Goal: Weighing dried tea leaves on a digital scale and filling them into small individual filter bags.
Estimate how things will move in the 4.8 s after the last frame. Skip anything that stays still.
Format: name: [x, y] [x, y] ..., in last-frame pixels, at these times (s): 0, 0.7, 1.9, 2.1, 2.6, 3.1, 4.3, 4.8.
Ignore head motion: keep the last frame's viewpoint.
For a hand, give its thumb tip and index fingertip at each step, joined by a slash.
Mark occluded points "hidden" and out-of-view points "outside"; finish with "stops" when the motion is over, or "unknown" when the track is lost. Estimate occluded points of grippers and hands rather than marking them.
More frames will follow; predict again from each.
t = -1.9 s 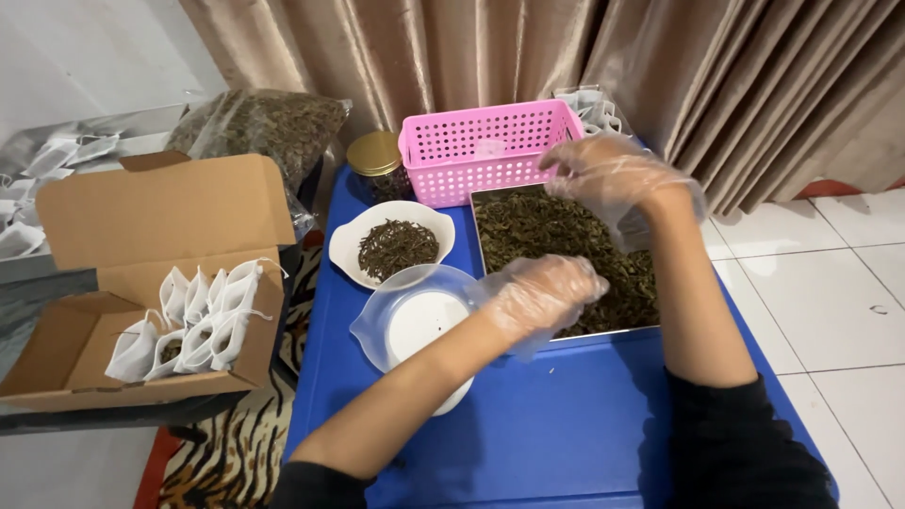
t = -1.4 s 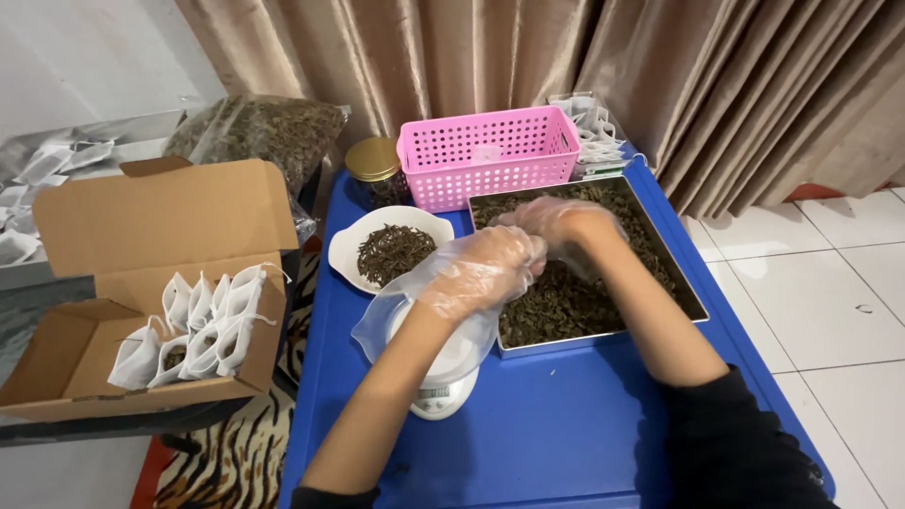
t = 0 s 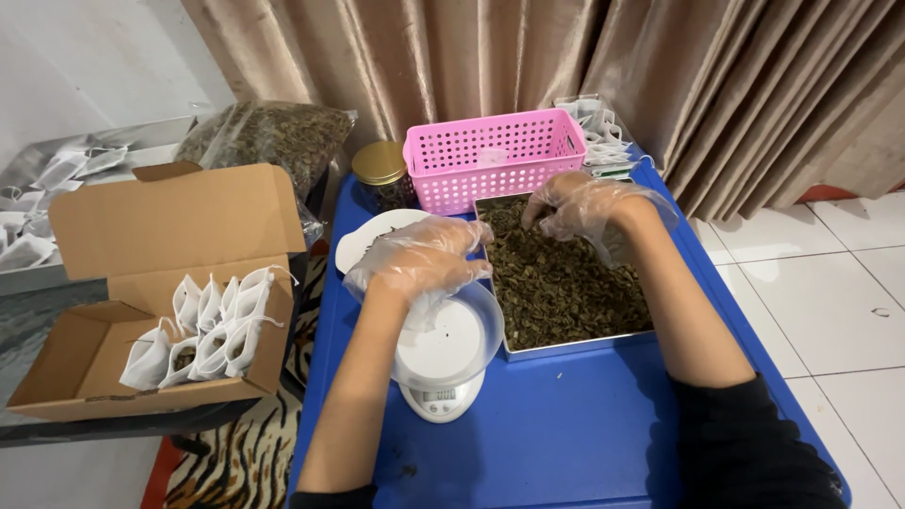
pinch of dried tea leaves: [539, 219] [478, 264] [426, 336] [421, 337] [422, 337] stops
left hand: [485, 267]/[481, 248] [451, 248]/[444, 219] [439, 245]/[431, 225] [438, 246]/[431, 225] [436, 246]/[433, 225] [433, 245]/[433, 222] [465, 234]/[482, 229] [456, 241]/[469, 236]
right hand: [544, 233]/[526, 229] [481, 281]/[457, 273] [432, 328]/[438, 328] [425, 311]/[438, 326] [436, 332]/[417, 335] [429, 299]/[445, 316] [464, 225]/[485, 254] [467, 260]/[467, 270]

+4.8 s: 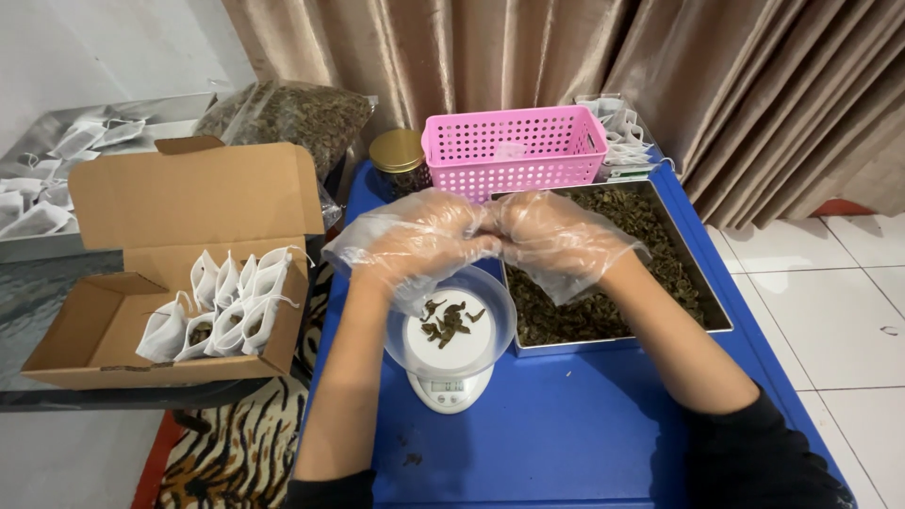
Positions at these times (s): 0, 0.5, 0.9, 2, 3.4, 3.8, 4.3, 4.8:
left hand: [477, 232]/[490, 228] [477, 217]/[487, 215] [490, 230]/[491, 224] [535, 264]/[540, 203] [469, 243]/[459, 213] [468, 238]/[454, 211] [463, 232]/[453, 199] [464, 228]/[455, 188]
right hand: [490, 251]/[489, 262] [477, 302]/[465, 291] [451, 320]/[469, 310] [509, 270]/[486, 259] [552, 193]/[557, 186] [562, 179]/[553, 174] [507, 149]/[519, 157] [504, 166]/[501, 157]

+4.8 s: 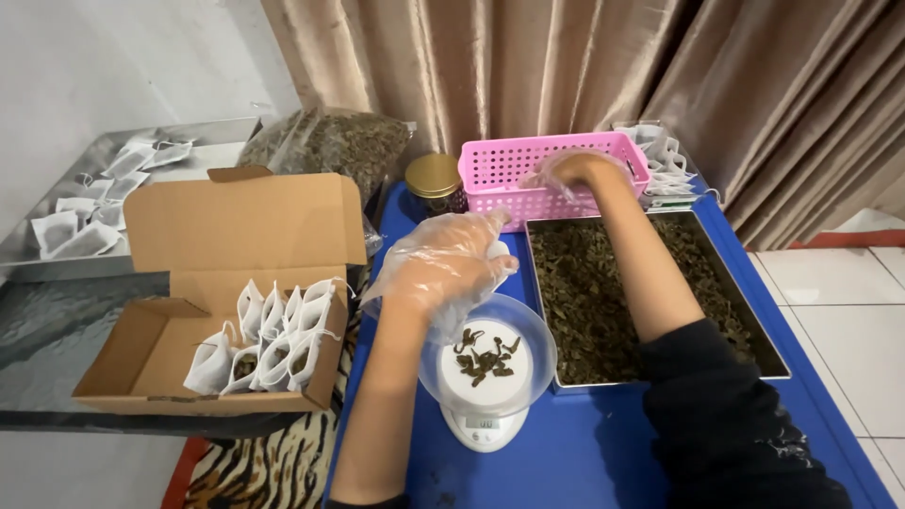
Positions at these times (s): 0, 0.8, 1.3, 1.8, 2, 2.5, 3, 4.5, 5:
small white filter bag: hidden [532, 181] [532, 229] [537, 290] [543, 307] [545, 297] [538, 294] [547, 310] [548, 311]
left hand: [509, 261]/[499, 218] [509, 259]/[500, 222] [535, 256]/[520, 196] [546, 290]/[548, 256] [546, 312]/[549, 282] [534, 308]/[542, 306] [532, 308]/[529, 306] stops
right hand: [544, 194]/[539, 183] [541, 180]/[534, 175] [562, 217]/[550, 203] [568, 254]/[543, 240] [549, 283]/[545, 261] [556, 280]/[537, 280] [543, 300]/[545, 288] stops

